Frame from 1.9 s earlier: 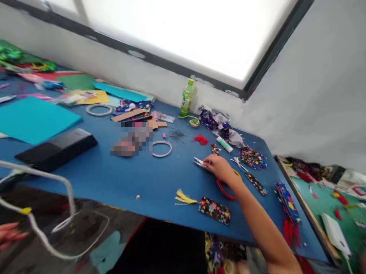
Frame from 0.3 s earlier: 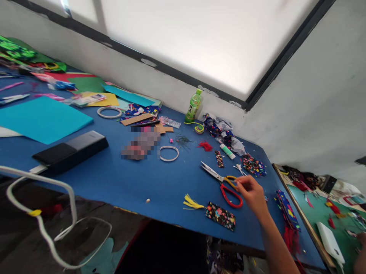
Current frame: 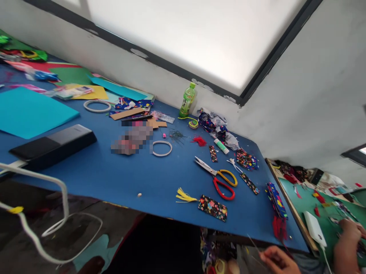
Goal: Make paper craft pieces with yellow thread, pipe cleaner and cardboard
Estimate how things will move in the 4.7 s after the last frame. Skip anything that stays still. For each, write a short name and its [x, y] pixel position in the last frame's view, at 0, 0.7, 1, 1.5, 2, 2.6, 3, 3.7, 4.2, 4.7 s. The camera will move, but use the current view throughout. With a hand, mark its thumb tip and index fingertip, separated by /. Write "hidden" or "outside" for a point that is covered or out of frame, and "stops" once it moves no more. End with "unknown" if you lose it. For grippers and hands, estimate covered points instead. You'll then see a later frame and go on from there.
black floral bookmark with yellow tassel: [211, 207] [211, 207] [206, 206] [208, 200] [207, 204] [199, 200] [203, 197] stops
right hand: [261, 255]/[265, 258] [240, 265]/[232, 261] [213, 208]/[206, 208] [200, 183]/[198, 190] [202, 177]/[197, 184] [202, 179]/[201, 184] [203, 181]/[203, 187] stops

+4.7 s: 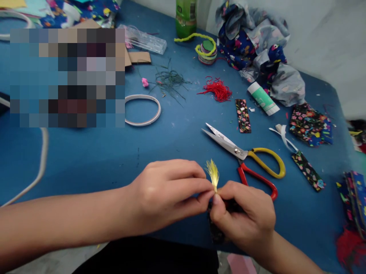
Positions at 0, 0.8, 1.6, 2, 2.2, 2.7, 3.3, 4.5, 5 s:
scissors with red and yellow handles: [243, 156] [243, 156] [243, 156] [243, 156] [243, 156] [243, 156] [242, 155] [269, 162] [237, 173]
black floral bookmark with yellow tassel: [218, 212] [222, 226] [220, 222] [226, 224] [224, 221] [226, 214] [217, 192] [200, 161] [193, 157]
left hand: [211, 191]/[212, 193] [210, 187]/[217, 194] [205, 183]/[208, 189] [209, 184]/[211, 192] [212, 191]/[216, 194] [211, 192]/[213, 193] [207, 177]/[214, 182] [193, 163]/[193, 171] [173, 154]/[167, 168]
right hand: [215, 193]/[216, 209] [219, 192]/[219, 211] [212, 193]/[211, 207] [223, 195]/[223, 211] [222, 195]/[221, 211] [217, 191]/[212, 202] [248, 165]/[248, 155] [256, 185]/[275, 160] [231, 193]/[244, 171]

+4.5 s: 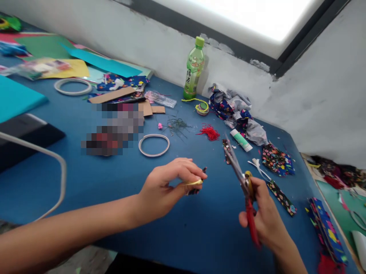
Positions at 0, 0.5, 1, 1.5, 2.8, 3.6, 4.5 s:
scissors with red and yellow handles: [246, 186] [223, 197] [220, 201] [221, 204] [217, 209] [213, 210] [208, 182]
black floral bookmark with yellow tassel: [196, 186] [188, 181] [179, 179] [180, 186] [181, 187] hidden [191, 186]
left hand: [198, 181]/[197, 186] [190, 176]/[188, 182] [186, 177]/[173, 190] [183, 180]/[170, 192] [183, 188]/[169, 200] unknown
right hand: [236, 203]/[245, 183] [220, 213]/[227, 192] [214, 214]/[225, 196] [210, 219]/[225, 199] [210, 227]/[218, 209] [212, 232]/[212, 218] [216, 196]/[219, 182]

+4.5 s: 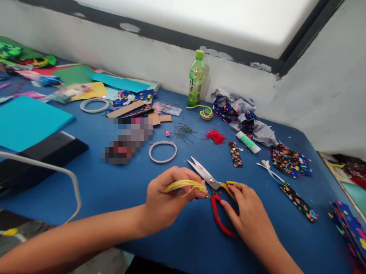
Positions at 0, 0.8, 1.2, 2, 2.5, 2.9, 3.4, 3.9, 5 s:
scissors with red and yellow handles: [216, 186] [218, 186] [218, 186] [218, 186] [216, 186] [216, 185] [245, 173] [243, 191] [244, 187]
black floral bookmark with yellow tassel: [197, 188] [236, 240] [231, 243] [240, 255] [220, 217] [225, 206] [219, 189] [192, 162] [188, 163]
left hand: [202, 191]/[192, 195] [196, 186]/[196, 180] [217, 220]/[221, 221] [220, 221]/[220, 235] [217, 205]/[218, 215] [219, 207]/[220, 215] [209, 188]/[212, 190] [185, 151]/[191, 154] [186, 152]/[193, 155]
right hand: [225, 200]/[227, 185] [230, 219]/[226, 221] [225, 221]/[221, 226] [225, 224]/[226, 236] [225, 203]/[224, 193] [224, 200]/[226, 190] [246, 191]/[250, 176] [251, 206]/[254, 185] [251, 202]/[257, 182]

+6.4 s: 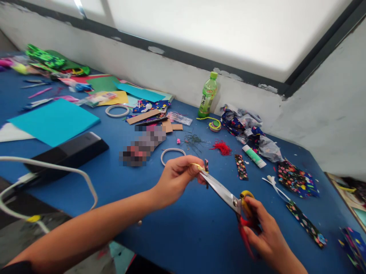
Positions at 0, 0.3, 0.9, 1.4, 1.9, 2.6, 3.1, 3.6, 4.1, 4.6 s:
scissors with red and yellow handles: [237, 205] [237, 206] [247, 208] [227, 189] [231, 190] stops
black floral bookmark with yellow tassel: [204, 172] [206, 173] [208, 182] [227, 195] [236, 233] [240, 245] [238, 255] [234, 241] [239, 240] [231, 233]
left hand: [201, 168]/[204, 170] [204, 171]/[204, 174] [204, 172]/[207, 176] [221, 191]/[224, 198] [227, 232]/[239, 242] [221, 224]/[230, 226] [222, 230]/[223, 228] [222, 216]/[219, 225] [221, 212]/[220, 220] [222, 222]/[228, 224]
right hand: [244, 222]/[241, 200] [243, 224]/[239, 200] [249, 223]/[244, 199] [237, 201]/[238, 190] [234, 235]/[230, 224] [232, 229]/[227, 228] [229, 226]/[223, 226] [228, 228]/[223, 224] [234, 223]/[230, 224] [232, 231]/[228, 228]

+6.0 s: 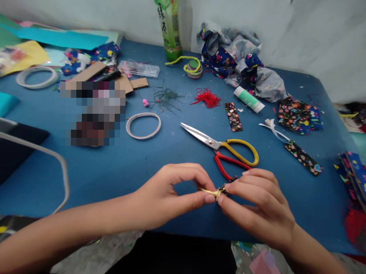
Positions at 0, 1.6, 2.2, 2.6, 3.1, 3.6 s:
black floral bookmark with yellow tassel: [223, 191] [217, 201] [217, 198] [217, 197] [221, 191] [213, 173]
left hand: [214, 197]/[214, 198] [210, 200]/[215, 198] [210, 209]/[212, 217] [213, 203]/[210, 211] [208, 188]/[209, 189] [196, 170]/[204, 173]
right hand: [224, 194]/[218, 202] [227, 204]/[217, 201] [229, 217]/[214, 215] [230, 219]/[213, 214] [218, 201]/[215, 185] [230, 159]/[229, 148]

